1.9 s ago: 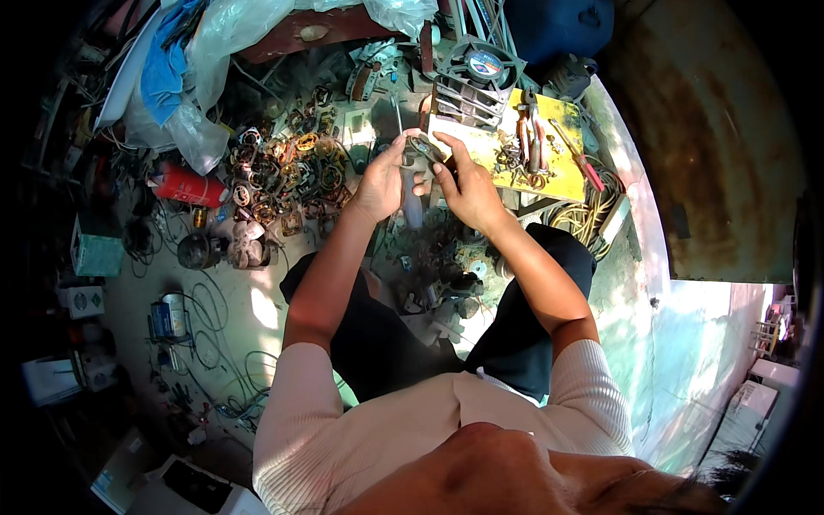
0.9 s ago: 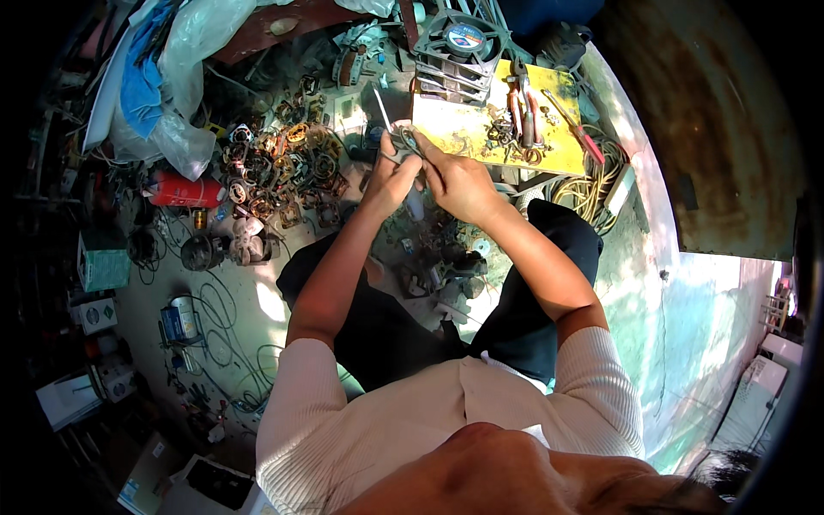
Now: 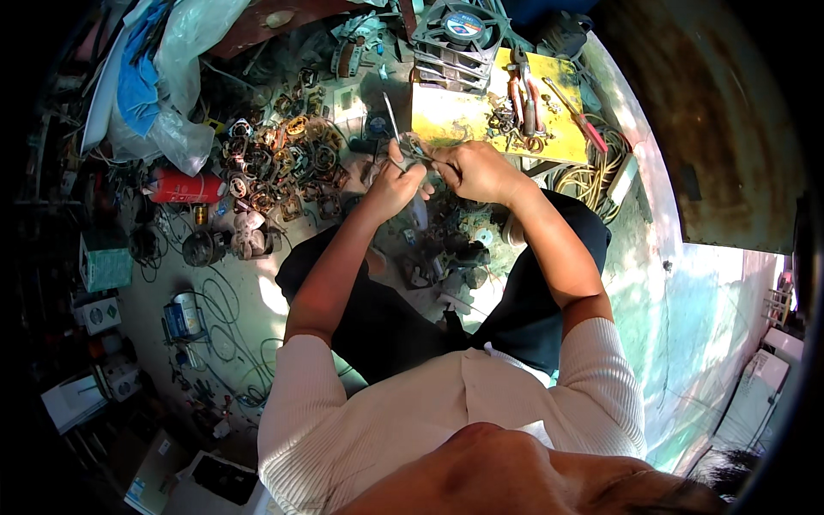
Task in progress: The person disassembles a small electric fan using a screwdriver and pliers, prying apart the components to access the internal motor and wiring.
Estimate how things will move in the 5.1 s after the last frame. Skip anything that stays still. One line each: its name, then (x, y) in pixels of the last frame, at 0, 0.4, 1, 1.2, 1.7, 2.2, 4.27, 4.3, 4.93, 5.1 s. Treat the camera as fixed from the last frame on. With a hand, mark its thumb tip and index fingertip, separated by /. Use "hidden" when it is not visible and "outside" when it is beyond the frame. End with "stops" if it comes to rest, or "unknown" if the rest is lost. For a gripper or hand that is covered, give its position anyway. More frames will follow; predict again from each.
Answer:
small fan motor with blades: (411, 153) (413, 166) (398, 148) (396, 147) (388, 136) (365, 116) (333, 124) stops
long screwdriver with blue-gray handle: (407, 165) (405, 175) (379, 188) (379, 186) (386, 169) (407, 140) (407, 146) (406, 146) (401, 155) (400, 156)
short pointed tool with black handle: (436, 161) (446, 166) (443, 141) (449, 138) (464, 108) (473, 116) stops
left hand: (420, 165)/(422, 152) (413, 176)/(419, 155) (382, 133)/(411, 147) (379, 132)/(401, 148) (365, 125)/(402, 137) (360, 118)/(386, 116) (305, 109)/(335, 108) (305, 108)/(335, 106) (319, 107)/(334, 100) (322, 109)/(328, 101)
right hand: (443, 168)/(431, 157) (451, 172)/(435, 162) (449, 149)/(451, 142) (454, 142)/(454, 134) (469, 116)/(466, 107) (404, 176)/(408, 148) (439, 170)/(423, 146) (438, 170)/(423, 146) (428, 178)/(417, 150) (427, 181)/(414, 153)

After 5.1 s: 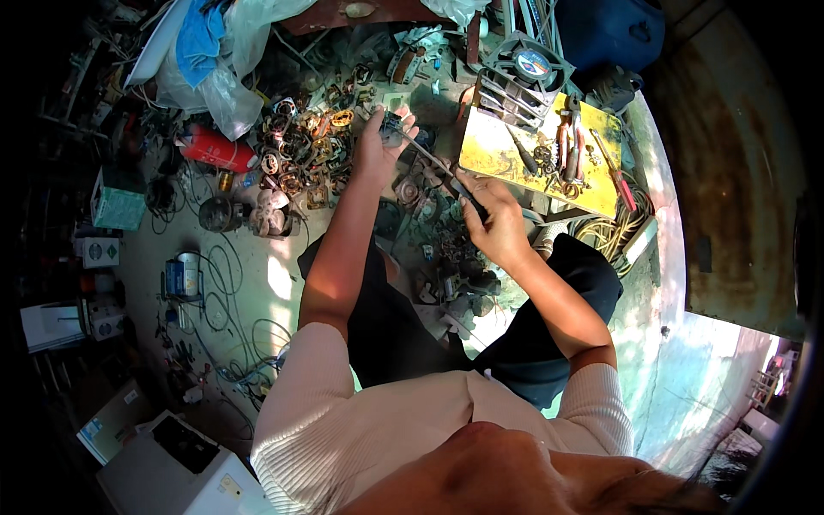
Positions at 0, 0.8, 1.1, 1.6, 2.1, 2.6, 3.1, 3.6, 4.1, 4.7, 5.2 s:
small fan motor with blades: (390, 126) (391, 134) (396, 134) (403, 161) (399, 156) (392, 148) (392, 154) (403, 167) (387, 145) (393, 132) (393, 134)
long screwdriver with blue-gray handle: (448, 173) (442, 185) (443, 184) (464, 184) (464, 176) (445, 187) (454, 186) (469, 185) (466, 181) (455, 177) (445, 180)
left hand: (380, 109)/(387, 102) (380, 120)/(372, 108) (384, 124)/(381, 112) (400, 149)/(400, 137) (397, 138)/(400, 136) (381, 133)/(383, 126) (385, 139)/(384, 128) (400, 151)/(402, 140) (373, 128)/(388, 126) (369, 111)/(379, 107) (372, 108)/(381, 107)
right hand: (468, 203)/(462, 173) (458, 216)/(451, 184) (453, 221)/(449, 186) (483, 203)/(476, 181) (486, 194)/(478, 176) (462, 214)/(452, 183) (470, 209)/(460, 181) (497, 205)/(479, 182) (488, 204)/(475, 178) (479, 202)/(463, 172) (462, 206)/(452, 174)

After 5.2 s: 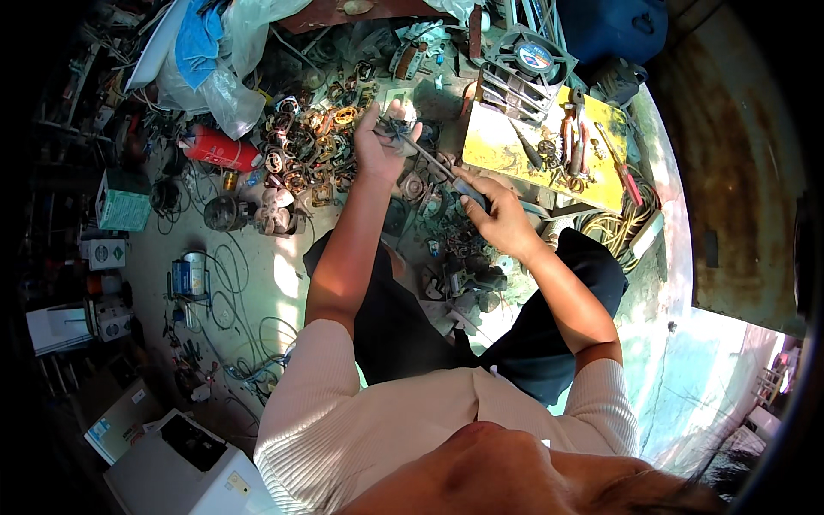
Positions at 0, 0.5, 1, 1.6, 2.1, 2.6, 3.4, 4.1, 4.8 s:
long screwdriver with blue-gray handle: (448, 175) (439, 183) (436, 184) (447, 173) (451, 175) (437, 168) (460, 173) (454, 168) (473, 164)
left hand: (374, 105)/(383, 103) (381, 105)/(382, 103) (390, 122)/(378, 116) (397, 106)/(396, 108) (391, 98)/(399, 93) (384, 117)/(393, 112) (378, 106)/(388, 105) (376, 110)/(383, 100) (382, 100)/(388, 101)
right hand: (466, 202)/(455, 170) (448, 208)/(440, 175) (445, 212)/(439, 178) (454, 185)/(445, 162) (457, 187)/(449, 164) (456, 205)/(446, 172) (470, 194)/(458, 169) (456, 194)/(452, 163) (488, 190)/(474, 164)

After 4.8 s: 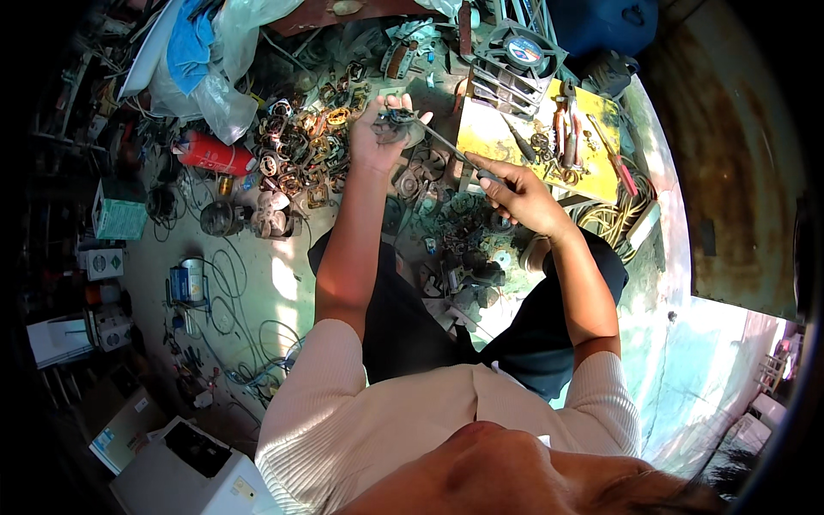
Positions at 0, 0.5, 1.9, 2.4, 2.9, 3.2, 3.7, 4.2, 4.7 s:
small fan motor with blades: (397, 125) (395, 126) (395, 130) (400, 128) (395, 126) (391, 124) (396, 123) (407, 125) (415, 126)
long screwdriver with blue-gray handle: (466, 160) (458, 168) (446, 175) (460, 158) (449, 168) (446, 167) (444, 169) stops
left hand: (373, 99)/(379, 100) (377, 105)/(379, 108) (375, 117)/(389, 106) (379, 115)/(391, 107) (371, 104)/(382, 104) (367, 100)/(376, 101) (375, 99)/(382, 97) (398, 106)/(400, 104) (384, 109)/(394, 101)
right hand: (481, 185)/(467, 159) (466, 190)/(454, 163) (452, 197)/(446, 172) (469, 181)/(459, 154) (462, 187)/(450, 167) (460, 187)/(446, 166) (458, 184)/(446, 164) (455, 181)/(445, 161) (443, 194)/(442, 168)

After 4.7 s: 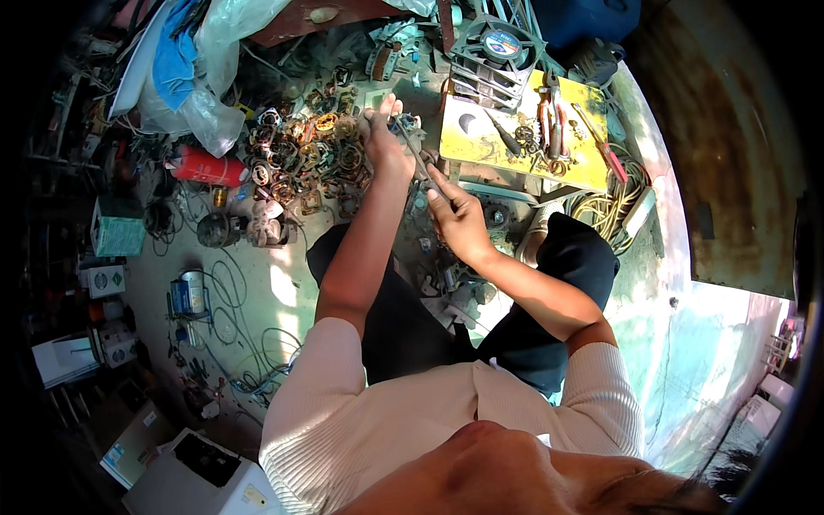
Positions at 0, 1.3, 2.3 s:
small fan motor with blades: (399, 127) (377, 126) (385, 129)
long screwdriver with blue-gray handle: (427, 173) (442, 161) (436, 169)
right hand: (429, 193)/(427, 167) (450, 180)/(443, 155) (449, 184)/(436, 165)

